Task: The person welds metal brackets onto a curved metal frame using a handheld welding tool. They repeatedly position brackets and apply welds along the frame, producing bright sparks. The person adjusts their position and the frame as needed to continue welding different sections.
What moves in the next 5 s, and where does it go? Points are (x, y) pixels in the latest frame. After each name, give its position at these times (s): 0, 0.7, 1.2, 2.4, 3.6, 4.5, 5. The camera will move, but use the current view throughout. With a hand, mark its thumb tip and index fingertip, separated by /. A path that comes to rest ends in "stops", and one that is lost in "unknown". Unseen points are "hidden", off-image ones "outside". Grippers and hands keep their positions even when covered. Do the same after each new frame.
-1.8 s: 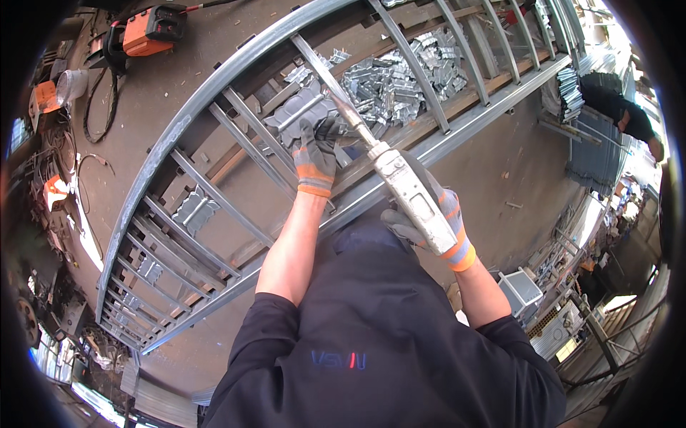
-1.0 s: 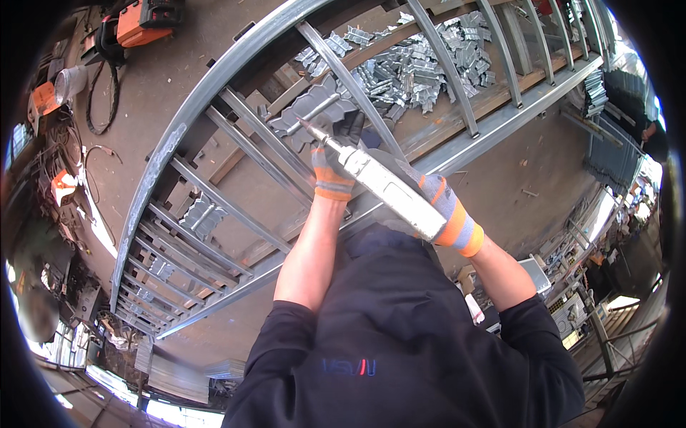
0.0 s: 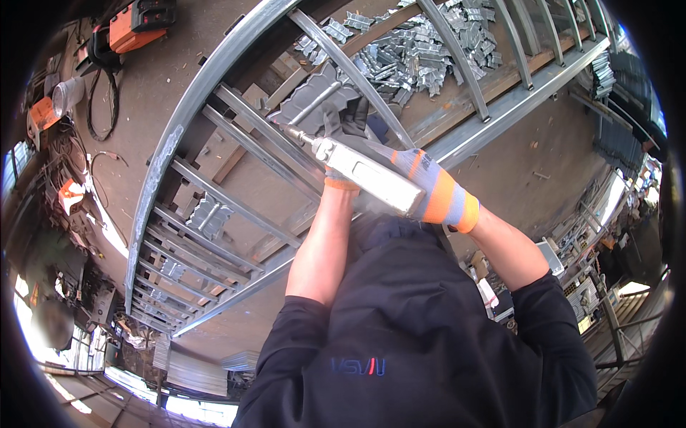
silver handheld welding gun: (367, 174) (356, 170) (353, 170) (354, 171) (387, 187) stops
right hand: (368, 200)/(351, 146) (364, 192)/(343, 146) (364, 191)/(343, 146) (358, 193)/(343, 147) (402, 209)/(375, 171) (386, 217)/(365, 170) (389, 220)/(368, 174)

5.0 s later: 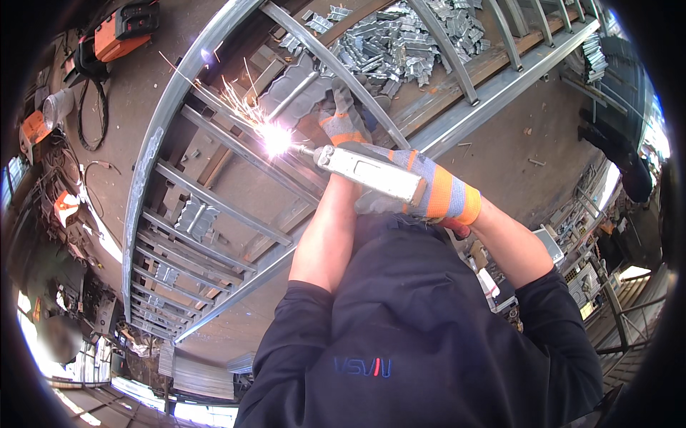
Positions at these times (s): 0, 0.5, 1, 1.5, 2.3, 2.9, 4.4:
silver handheld welding gun: (367, 173) (367, 175) (374, 176) (401, 143) (377, 129) (378, 128) (396, 170)
scalloped embossed metal bracket: (293, 95) (291, 95) (291, 95) (296, 96) (311, 85) (306, 88) (289, 99)
left hand: (334, 84)/(342, 78) (333, 83)/(341, 80) (333, 83)/(344, 78) (347, 81)/(344, 80) (369, 86)/(369, 75) (358, 85)/(363, 89) (350, 86)/(350, 78)
right hand: (374, 211)/(350, 164) (377, 205)/(353, 165) (391, 188)/(367, 153) (389, 172)/(392, 131) (374, 157)/(378, 133) (374, 157)/(380, 132) (386, 192)/(393, 151)

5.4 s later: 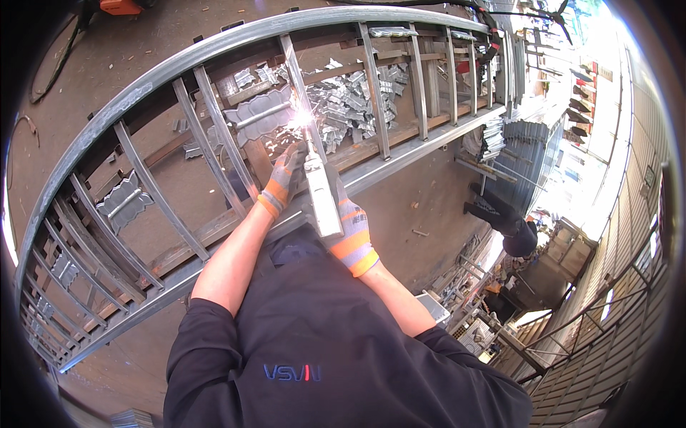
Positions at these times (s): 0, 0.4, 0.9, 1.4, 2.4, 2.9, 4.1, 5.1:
silver handheld welding gun: (322, 196) (321, 196) (321, 196) (361, 225) (480, 212) (526, 183) (427, 132) (421, 124)
scalloped embossed metal bracket: (390, 31) (390, 31) (390, 31) (390, 31) (390, 31) (367, 25) (372, 85) (375, 80)
left hand: (294, 145)/(306, 146) (297, 146)/(308, 146) (295, 145)/(304, 141) (306, 200)/(299, 172) (351, 91)/(336, 78) (364, 13)/(361, 24) (374, 100)/(372, 95) (380, 93)/(379, 90)
right hand: (311, 209)/(319, 189) (312, 209)/(321, 188) (310, 213)/(320, 190) (342, 237)/(358, 203) (470, 219)/(488, 200) (513, 189)/(522, 173) (425, 145)/(427, 133) (418, 135)/(420, 119)

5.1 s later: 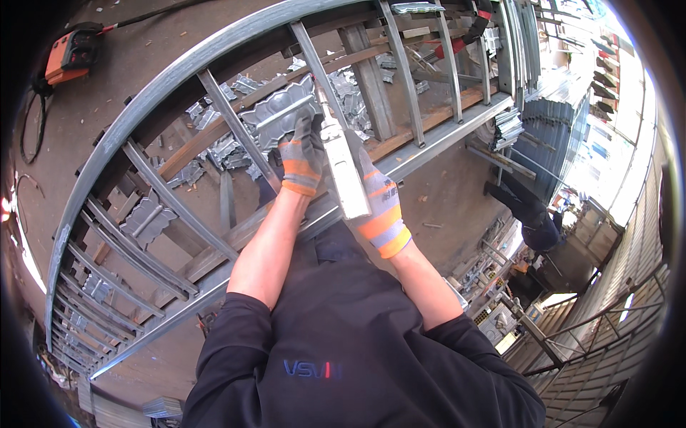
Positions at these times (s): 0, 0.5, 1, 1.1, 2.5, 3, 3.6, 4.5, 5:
silver handheld welding gun: (344, 170) (340, 167) (340, 167) (341, 167) (354, 189) (355, 198) (351, 196) (352, 197) (354, 212)
left hand: (308, 119)/(307, 114) (304, 119)/(309, 113) (303, 118)/(307, 113) (304, 118)/(307, 113) (305, 118)/(304, 110) (298, 115)/(302, 111) (289, 124)/(307, 126) (288, 123)/(303, 123) (287, 172)/(284, 156)
right hand: (339, 187)/(342, 163) (336, 186)/(339, 164) (331, 191)/(341, 168) (331, 191)/(341, 170) (346, 207)/(353, 178) (345, 215)/(355, 187) (342, 212)/(353, 188) (339, 215)/(351, 188) (344, 226)/(353, 194)

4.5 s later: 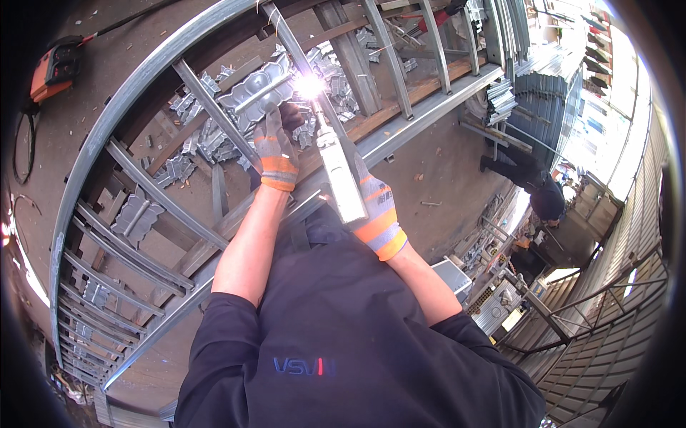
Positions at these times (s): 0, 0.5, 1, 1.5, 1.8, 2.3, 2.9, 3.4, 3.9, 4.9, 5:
silver handheld welding gun: (340, 174) (343, 189) (306, 167) (289, 152) (331, 153) (289, 153) (284, 148) (283, 153) (282, 154) (343, 175) (340, 176)
left hand: (270, 106)/(286, 105) (271, 153)/(267, 138) (237, 120)/(238, 121) (228, 120)/(236, 120) (213, 106)/(225, 103) (231, 128)/(234, 124) (234, 132)/(235, 124) (235, 136)/(234, 125) (235, 135)/(234, 125) (128, 39)/(115, 51) (127, 41)/(114, 54)
right hand: (328, 194)/(338, 164) (334, 205)/(340, 170) (308, 192)/(296, 137) (298, 180)/(288, 132) (329, 180)/(325, 117) (299, 175)/(285, 127) (290, 181)/(280, 124) (288, 178)/(276, 126) (295, 179)/(281, 134) (348, 204)/(331, 151) (347, 206)/(326, 154)

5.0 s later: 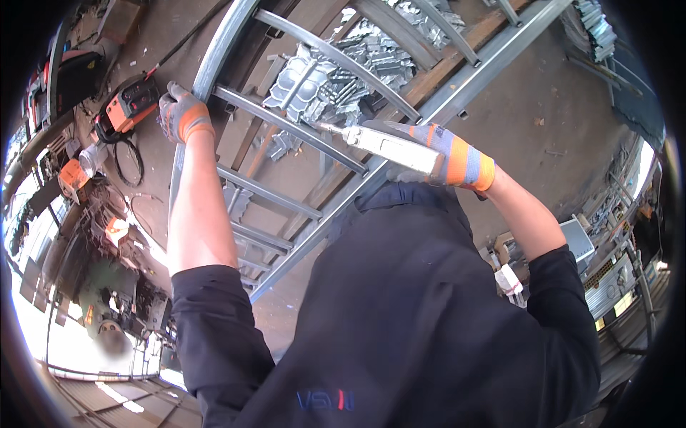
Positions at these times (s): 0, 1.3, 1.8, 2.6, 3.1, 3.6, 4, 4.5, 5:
silver handheld welding gun: (391, 149) (378, 143) (376, 143) (398, 141) (548, 150) (573, 142) (588, 145) (638, 97) (531, 9)
left hand: (172, 85)/(170, 95) (171, 86)/(169, 95) (172, 85)/(171, 95) (173, 84)/(174, 95) (172, 110)/(170, 103) outside outside outside outside
right hand: (399, 180)/(375, 127) (383, 170)/(357, 119) (386, 170)/(358, 119) (408, 164)/(382, 115) (539, 163)/(527, 113) (571, 154)/(567, 122) (605, 151)/(579, 115) unknown

